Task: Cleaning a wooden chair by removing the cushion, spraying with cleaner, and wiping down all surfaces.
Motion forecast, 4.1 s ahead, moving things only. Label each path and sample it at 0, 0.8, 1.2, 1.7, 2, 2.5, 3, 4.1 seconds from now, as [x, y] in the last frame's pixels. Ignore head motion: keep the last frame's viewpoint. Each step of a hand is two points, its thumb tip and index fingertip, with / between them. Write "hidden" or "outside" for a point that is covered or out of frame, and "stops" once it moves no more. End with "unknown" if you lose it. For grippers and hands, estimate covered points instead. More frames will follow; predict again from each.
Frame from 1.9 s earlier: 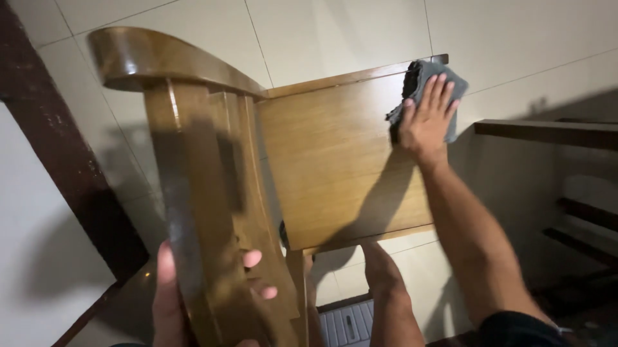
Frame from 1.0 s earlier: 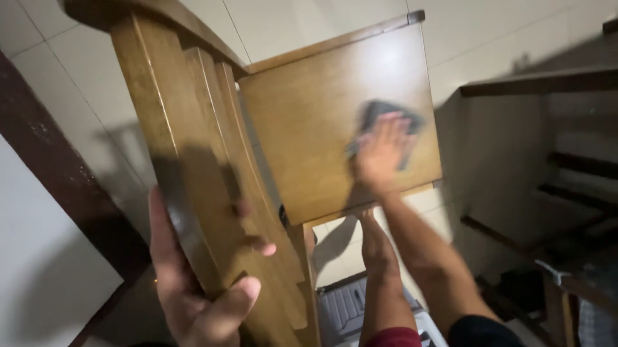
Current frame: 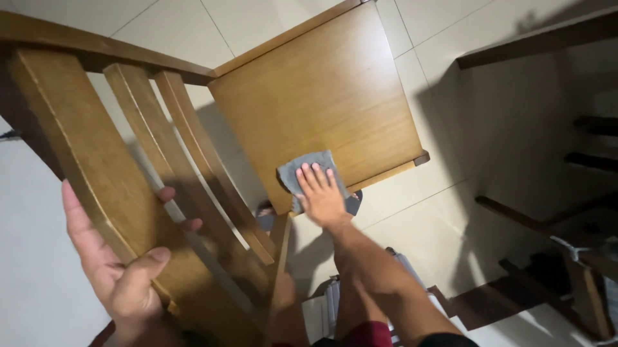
gray cleaning cloth: [309, 176] [344, 145] [366, 115] [287, 187] [287, 206] [269, 207] [231, 114] [280, 286]
left hand: [158, 256]/[67, 181] [175, 234]/[69, 192] [179, 242]/[68, 204] [178, 238]/[81, 182] [162, 240]/[70, 187] [185, 251]/[96, 186] [212, 253]/[138, 179] [248, 298]/[226, 246]
right hand: [298, 195]/[299, 171] [331, 167]/[333, 141] [346, 127]/[360, 103] [292, 186]/[289, 185] [301, 211]/[289, 210] [266, 224]/[262, 183] [218, 121]/[230, 97] [292, 325]/[273, 270]

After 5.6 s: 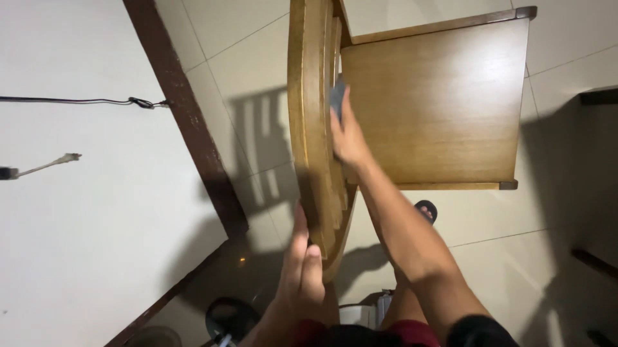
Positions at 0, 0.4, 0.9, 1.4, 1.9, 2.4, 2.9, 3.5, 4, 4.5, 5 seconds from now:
gray cleaning cloth: [337, 99] [352, 177] [357, 24] [342, 83] [351, 62] [349, 166] [350, 105] [330, 126] [335, 159] [335, 143] [331, 35]
left hand: [310, 250]/[298, 209] [368, 240]/[307, 190] [362, 245]/[310, 193] [353, 246]/[301, 190] [357, 239]/[313, 182] [357, 228]/[313, 165] [355, 229]/[308, 167] [370, 210]/[309, 163] [360, 209]/[304, 165] [359, 223]/[314, 168] [356, 234]/[319, 177]
right hand: [330, 110]/[348, 86] [348, 192]/[361, 158] [346, 27]/[372, 22] [336, 115]/[341, 74] [344, 70]/[361, 49] [344, 174]/[351, 136] [360, 93]/[345, 69] [331, 150]/[336, 105] [336, 168]/[334, 131] [328, 160]/[339, 119] [314, 36]/[337, 27]

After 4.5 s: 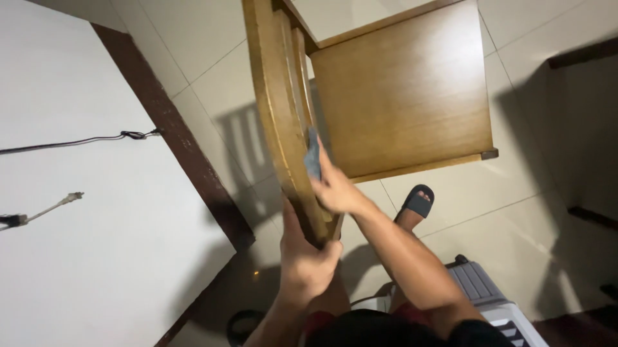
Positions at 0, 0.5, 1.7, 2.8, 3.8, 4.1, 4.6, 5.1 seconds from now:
gray cleaning cloth: [313, 157] [305, 50] [309, 44] [329, 84] [346, 240] [334, 244] [316, 98] [340, 178]
left hand: [334, 240]/[288, 185] [333, 250]/[294, 194] [337, 258]/[295, 199] [339, 259]/[302, 202] [328, 239]/[291, 191] [308, 224]/[274, 191] [327, 236]/[285, 195] [372, 253]/[300, 185]
right hand: [306, 174]/[316, 133] [288, 51]/[312, 41] [290, 54]/[292, 32] [310, 85]/[317, 64] [349, 259]/[340, 230] [342, 264]/[329, 228] [299, 118]/[317, 76] [333, 182]/[369, 148]

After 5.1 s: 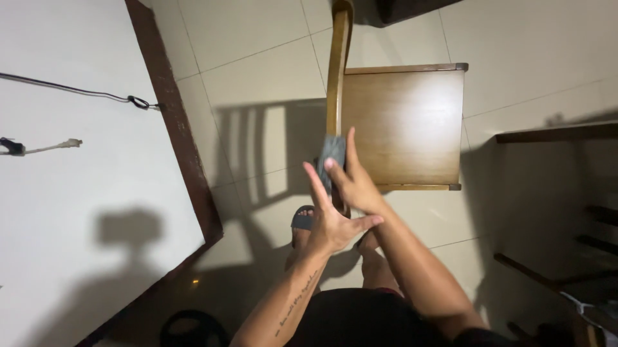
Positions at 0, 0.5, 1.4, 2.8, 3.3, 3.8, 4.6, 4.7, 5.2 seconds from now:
gray cleaning cloth: [332, 159] [342, 40] [309, 124] [269, 77] [314, 191] [409, 215] [487, 182] [471, 184] [408, 180]
left hand: [373, 219]/[299, 168] [360, 214]/[323, 165] [350, 222]/[305, 172] [305, 242]/[265, 190] [319, 219]/[286, 168] [389, 225]/[389, 200] [471, 184]/[480, 170] [455, 183]/[462, 170] [393, 181]/[399, 166]
right hand: [328, 163]/[355, 129] [334, 33]/[372, 19] [306, 122]/[323, 99] [262, 74]/[286, 55] [318, 192]/[314, 177] [446, 209]/[415, 184] outside outside outside

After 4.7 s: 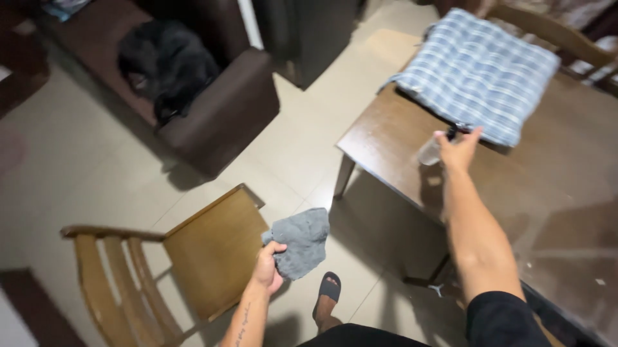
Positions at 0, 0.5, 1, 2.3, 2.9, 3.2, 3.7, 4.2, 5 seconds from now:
gray cleaning cloth: [299, 242] [242, 254] [172, 270] [100, 263] [31, 188] [16, 173] [4, 167] [15, 192] [36, 181]
spray bottle with black nozzle: [437, 147] [356, 204] outside outside outside outside outside outside outside
left hand: [282, 246]/[293, 233] [226, 259]/[235, 245] [158, 272]/[174, 261] [87, 251]/[110, 250] [19, 176]/[44, 179] [3, 162]/[28, 164] outside/[13, 157] [4, 182]/[23, 184] [27, 172]/[47, 174]
right hand: [438, 131]/[482, 125] [402, 163]/[409, 162] [252, 272]/[266, 253] outside [17, 266]/[24, 269] [8, 226]/[17, 232] [20, 221]/[32, 222] [45, 272]/[53, 274] [41, 222]/[54, 220]

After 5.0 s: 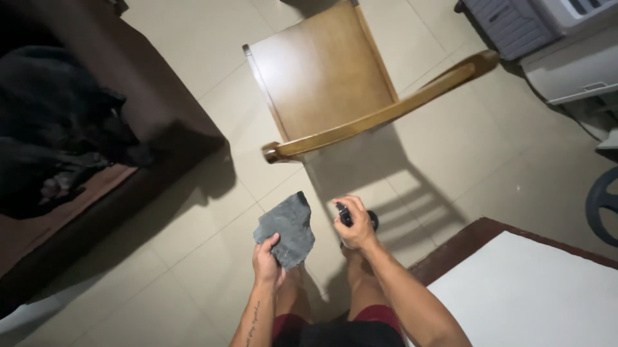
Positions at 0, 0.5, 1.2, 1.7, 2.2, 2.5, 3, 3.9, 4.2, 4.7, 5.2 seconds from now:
gray cleaning cloth: [286, 229] [247, 238] [258, 233] [270, 230] [323, 220] [354, 208] [357, 215] [208, 157] [205, 142] [206, 130] [217, 133]
spray bottle with black nozzle: [345, 221] [307, 222] [312, 223] [324, 234] [427, 202] [462, 190] [408, 158] [268, 112] [289, 82] [298, 88] [290, 85]
left hand: [275, 236]/[278, 223] [236, 243]/[239, 232] [249, 237]/[251, 227] [260, 233]/[264, 224] [316, 219]/[316, 212] [347, 209]/[346, 201] [350, 216]/[349, 209] [206, 160]/[209, 150] [202, 144]/[205, 134] [201, 133]/[210, 125] [212, 136]/[218, 129]
right hand: [338, 217]/[337, 203] [301, 220]/[303, 205] [302, 220]/[306, 212] [318, 225]/[322, 221] [425, 192]/[431, 189] [458, 184]/[466, 176] [405, 157]/[414, 142] [266, 104]/[281, 108] [287, 73]/[300, 71] [294, 81]/[307, 82] [266, 91]/[306, 89]

